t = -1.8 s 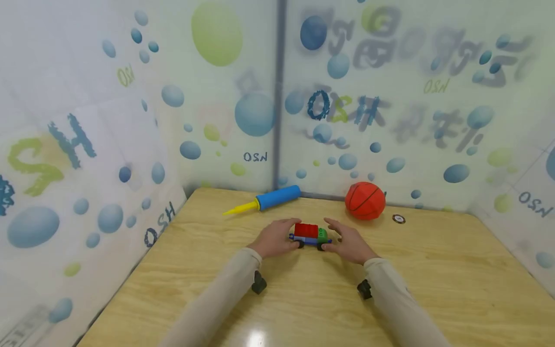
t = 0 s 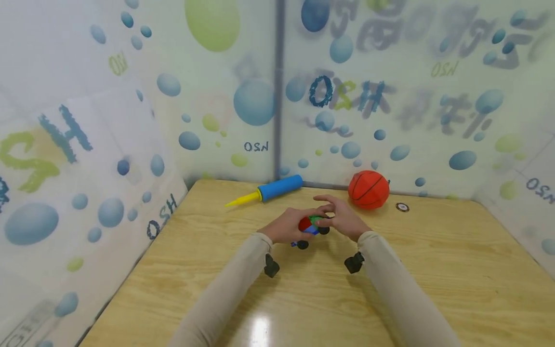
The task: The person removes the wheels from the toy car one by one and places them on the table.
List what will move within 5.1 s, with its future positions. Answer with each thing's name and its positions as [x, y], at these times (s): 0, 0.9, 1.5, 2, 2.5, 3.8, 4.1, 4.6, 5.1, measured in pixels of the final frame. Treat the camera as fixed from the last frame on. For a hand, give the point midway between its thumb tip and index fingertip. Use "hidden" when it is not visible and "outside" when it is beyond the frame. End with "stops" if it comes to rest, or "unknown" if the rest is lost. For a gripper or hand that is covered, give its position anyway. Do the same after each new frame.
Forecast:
red, green and blue toy truck: [310, 227] [303, 220] [304, 221] [305, 222] [305, 222] [302, 215] [302, 214] [301, 214] [294, 214]
black toy wheel: [323, 229] [315, 212] [316, 211] [318, 212] [317, 212] [329, 223] stops
black toy wheel: [303, 244] [305, 237] [309, 236] [311, 237] [310, 238] [308, 229] [307, 228] [307, 227] [300, 226]
left hand: [317, 225] [310, 213] [311, 211] [314, 213] [312, 213] [307, 202] [306, 200] [305, 200] [296, 198]
right hand: [309, 210] [313, 211] [310, 211] [313, 214] [312, 215] [324, 225] [324, 224] [323, 222] [314, 221]

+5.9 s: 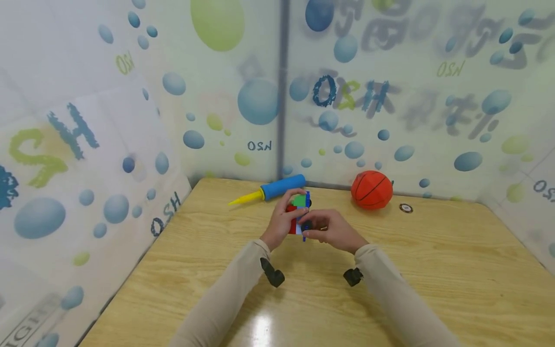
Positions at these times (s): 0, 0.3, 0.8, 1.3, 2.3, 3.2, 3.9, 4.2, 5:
black toy wheel: [306, 226] [306, 228] [309, 228] [313, 226] [343, 221] [341, 223] stops
right hand: [296, 228] [295, 232] [299, 233] [303, 229] [338, 223] [336, 224] [335, 224] [333, 221] [303, 219]

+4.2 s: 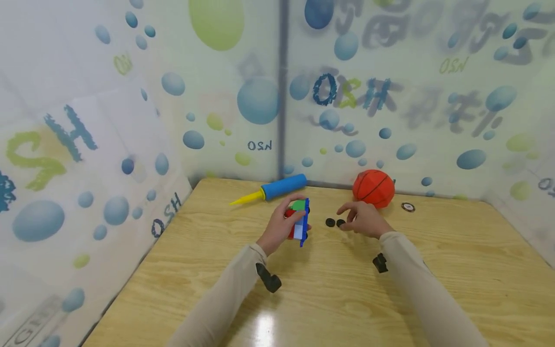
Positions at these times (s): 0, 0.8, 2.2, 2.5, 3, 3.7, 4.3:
red, green and blue toy truck: [298, 220] [308, 220] [327, 224] [328, 225] [327, 226] [346, 212] [354, 215]
black toy wheel: hidden hidden [312, 210] [310, 213] [309, 215] [313, 213] [317, 222]
black toy wheel: hidden hidden [321, 238] [323, 242] [323, 243] [339, 228] [348, 232]
left hand: [300, 203] [301, 198] [312, 210] [314, 213] [314, 216] [308, 213] [313, 220]
right hand: [334, 221] [304, 219] [315, 212] [312, 214] [311, 217] [334, 200] [342, 203]

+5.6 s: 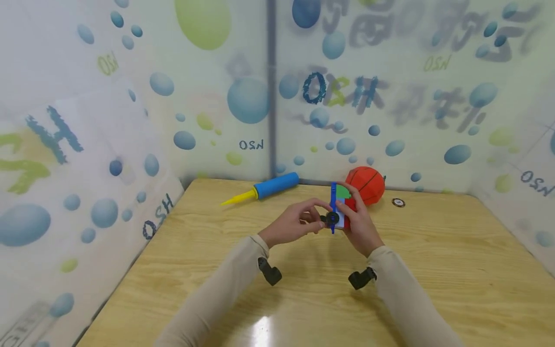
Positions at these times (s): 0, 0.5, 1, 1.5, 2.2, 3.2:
red, green and blue toy truck: [341, 207] [337, 208] [330, 210] [328, 209] [335, 204] [344, 211]
black toy wheel: [332, 219] [328, 220] [321, 224] [318, 224] [307, 213] [296, 217]
left hand: [323, 217] [328, 222] [327, 226] [324, 224] [312, 214] [291, 216]
right hand: [334, 190] [329, 191] [321, 196] [319, 196] [326, 191] [335, 196]

